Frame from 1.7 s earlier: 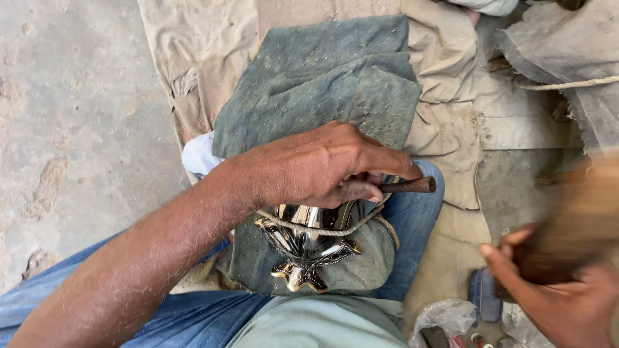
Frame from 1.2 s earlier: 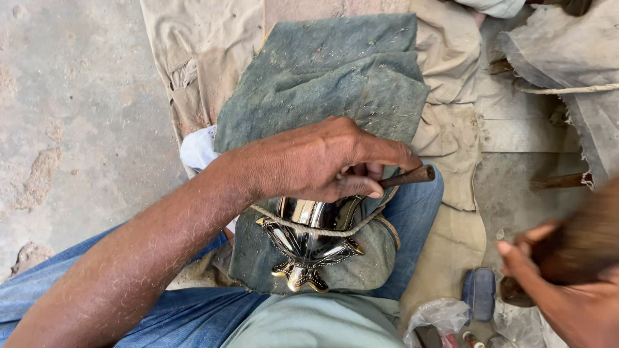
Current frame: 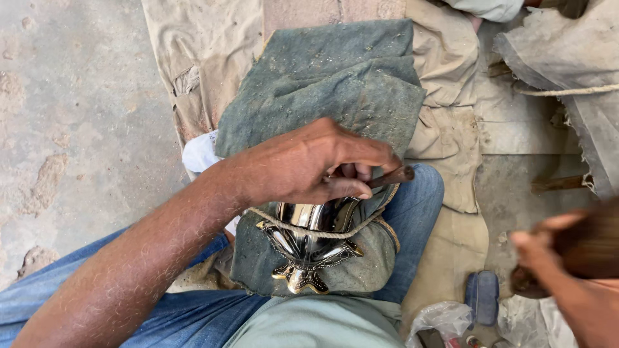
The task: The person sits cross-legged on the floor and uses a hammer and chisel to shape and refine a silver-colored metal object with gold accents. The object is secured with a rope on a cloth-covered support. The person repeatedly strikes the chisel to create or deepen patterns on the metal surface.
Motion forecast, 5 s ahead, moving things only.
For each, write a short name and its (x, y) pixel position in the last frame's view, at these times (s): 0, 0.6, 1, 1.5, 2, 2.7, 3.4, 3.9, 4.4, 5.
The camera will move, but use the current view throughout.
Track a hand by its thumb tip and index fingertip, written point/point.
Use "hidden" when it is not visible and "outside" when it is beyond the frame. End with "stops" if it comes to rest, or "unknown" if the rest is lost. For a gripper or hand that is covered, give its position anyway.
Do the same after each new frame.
dark metal chisel: (384, 180) (386, 172) (386, 176) (387, 169) (384, 169) (384, 163) (382, 165) (377, 167) (255, 175) (261, 257)
wooden mallet stick: (578, 249) (554, 221) (487, 189) (532, 198) (468, 197) (524, 200) (459, 189) (550, 233) (416, 262) (391, 288)
left hand: (375, 196)/(405, 168) (372, 192)/(402, 158) (368, 195)/(403, 159) (377, 195)/(410, 156) (375, 190)/(408, 147) (368, 185)/(400, 142) (366, 187)/(402, 155) (363, 187)/(396, 152) (265, 199)/(260, 172) (256, 277)/(255, 257)
right hand: (526, 240)/(552, 230) (490, 230)/(504, 220) (455, 237)/(473, 226) (473, 224)/(483, 213) (447, 239)/(455, 219) (463, 221)/(470, 211) (446, 231)/(457, 217) (530, 212)/(554, 206) (400, 281)/(408, 266) (399, 257)/(410, 238)

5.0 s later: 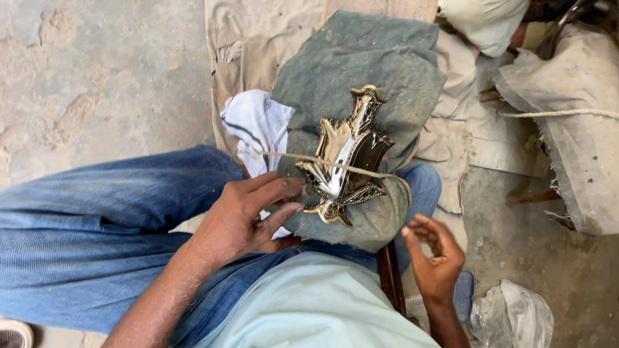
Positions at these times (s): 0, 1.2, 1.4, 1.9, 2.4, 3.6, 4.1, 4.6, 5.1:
dark metal chisel: (304, 192) (307, 163) (305, 166) (301, 162) (284, 162) (276, 177) (252, 180) (368, 102) (416, 98)
wooden mallet stick: (390, 277) (390, 277) (390, 277) (390, 277) (390, 277) (390, 277) (390, 277) (389, 254) (450, 225)
silver and gold metal ornament: (344, 159) (344, 159) (344, 159) (344, 159) (339, 155) (377, 156) stops
beige securing rope: (340, 166) (341, 176) (337, 176) (344, 179) (338, 179) (370, 186) stops
left hand: (295, 211)/(299, 190) (291, 179)/(298, 158) (293, 180)/(300, 161) (293, 181)/(297, 158) (292, 189)/(300, 169) (280, 195)/(278, 186) (269, 200)/(267, 184) (367, 124)/(369, 113) (409, 121)/(416, 96)
right hand: (404, 230)/(414, 213) (370, 195)/(376, 181) (362, 194)/(367, 176) (361, 202)/(377, 178) (366, 147)/(391, 111) (435, 247)/(441, 244) (418, 233)/(424, 228) (369, 270)/(386, 229) (425, 235)/(430, 215)

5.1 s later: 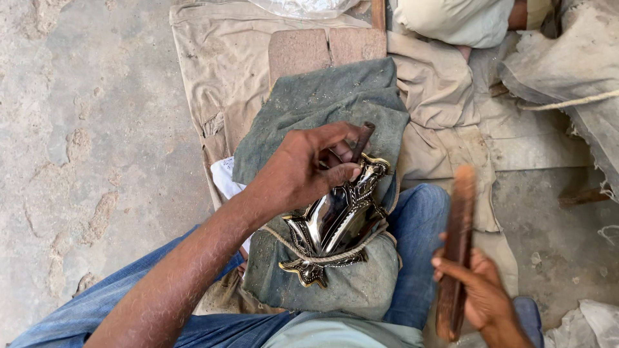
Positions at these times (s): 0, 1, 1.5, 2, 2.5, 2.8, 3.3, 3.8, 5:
dark metal chisel: (360, 147) (365, 144) (359, 125) (355, 121) (398, 138) (398, 139) (395, 144) (393, 144) (388, 139)
wooden mallet stick: (456, 253) (559, 139) (556, 152) (595, 62) outside (532, 173) (536, 169) (534, 167) (550, 141)
left hand: (356, 173)/(361, 143) (357, 173)/(366, 142) (362, 151)/(360, 127) (366, 143)/(356, 127) (392, 151)/(413, 118) (389, 153)/(411, 121) (389, 155)/(410, 126) (390, 155)/(410, 126) (386, 152)/(399, 119)
right hand: (434, 264)/(440, 237) (510, 144)/(541, 101) (512, 171)/(533, 127) (537, 169)/(558, 123) (556, 215)/(570, 195) (545, 232)/(591, 193) (586, 226)/(610, 191) (558, 211)/(590, 185) (568, 206)/(600, 184)

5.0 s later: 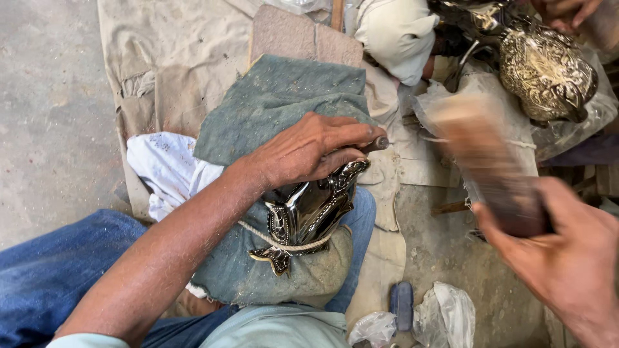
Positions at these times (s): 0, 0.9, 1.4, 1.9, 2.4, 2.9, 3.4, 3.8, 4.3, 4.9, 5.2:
dark metal chisel: (369, 146) (365, 144) (362, 133) (354, 113) (355, 125) (359, 139) (365, 141) (367, 143) (366, 145) (368, 146) (361, 145)
wooden mallet stick: (488, 169) (569, 147) (596, 152) (536, 125) (527, 135) (540, 125) (489, 138) (530, 136) (457, 158) (480, 154) (456, 151)
left hand: (366, 158)/(383, 129) (360, 157)/(373, 132) (356, 148)/(370, 119) (356, 134)/(363, 103) (356, 145)/(357, 118) (356, 152)/(370, 120) (357, 156)/(373, 126) (358, 160)/(376, 126) stops
right hand: (487, 218)/(505, 204) (503, 185)/(520, 188) (518, 182)/(538, 173) (492, 189)/(512, 178) (514, 191)/(532, 172) (525, 189)/(521, 151) (522, 193)/(515, 162) (508, 189)/(507, 157) (494, 190)/(502, 162) (499, 194)/(492, 166) (476, 194)/(482, 174)

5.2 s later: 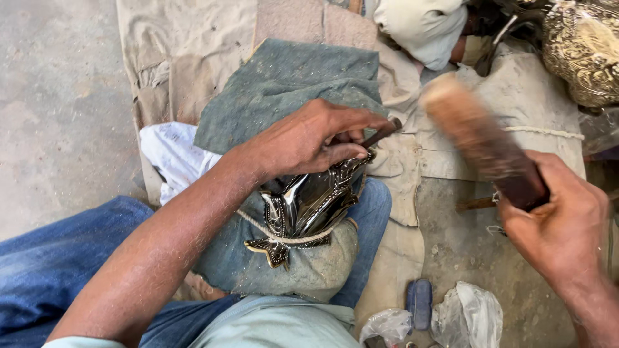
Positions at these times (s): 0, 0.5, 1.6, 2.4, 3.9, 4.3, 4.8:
dark metal chisel: (377, 136) (377, 140) (371, 143) (358, 115) (383, 143) (384, 147) (384, 161)
wooden mallet stick: (486, 145) (550, 130) (458, 146) (454, 201) (547, 256) (549, 240) (445, 216)
left hand: (370, 155)/(395, 120) (369, 158)/(394, 119) (361, 158)/(388, 123) (357, 142)/(364, 108) (373, 157)/(407, 130) (372, 159)/(406, 134) (374, 162)/(404, 156)
right hand: (506, 193)/(514, 171) (504, 185)/(517, 156) (486, 214)/(488, 191) (425, 234)/(438, 207) (464, 250)/(496, 230) (469, 251)/(491, 241) (428, 248)/(447, 236)

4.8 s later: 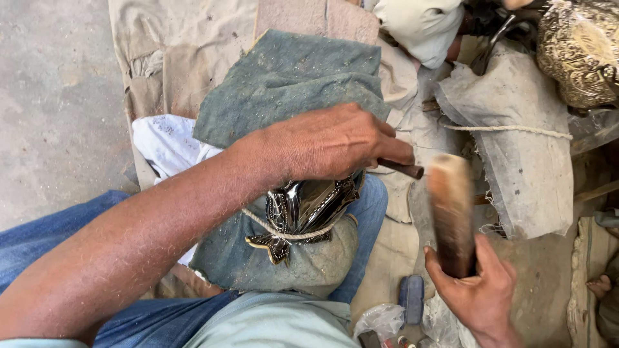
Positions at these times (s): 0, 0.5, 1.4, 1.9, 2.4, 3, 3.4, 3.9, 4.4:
dark metal chisel: (392, 165) (358, 104) (370, 134) (378, 142) (380, 146) (377, 139) (378, 148) (375, 156) (360, 160)
wooden mallet stick: (453, 220) (441, 232) (446, 148) (451, 148) (508, 144) (451, 153) (494, 163) (488, 213) (354, 244)
left hand: (381, 167)/(412, 161) (357, 131)/(370, 87) (360, 158)/(379, 122) (365, 164)/(391, 127) (365, 166)/(389, 136) (370, 160)/(392, 129) (366, 166)/(388, 137) (358, 175)/(379, 149) (352, 180)/(364, 159)
right hand: (435, 252)/(454, 241) (403, 249)/(415, 232) (474, 194)/(476, 164) (464, 201)/(467, 171) (457, 199)/(465, 180) (448, 202)/(460, 179) (449, 197)/(460, 189) (444, 210)/(458, 204) (329, 273)/(337, 252)

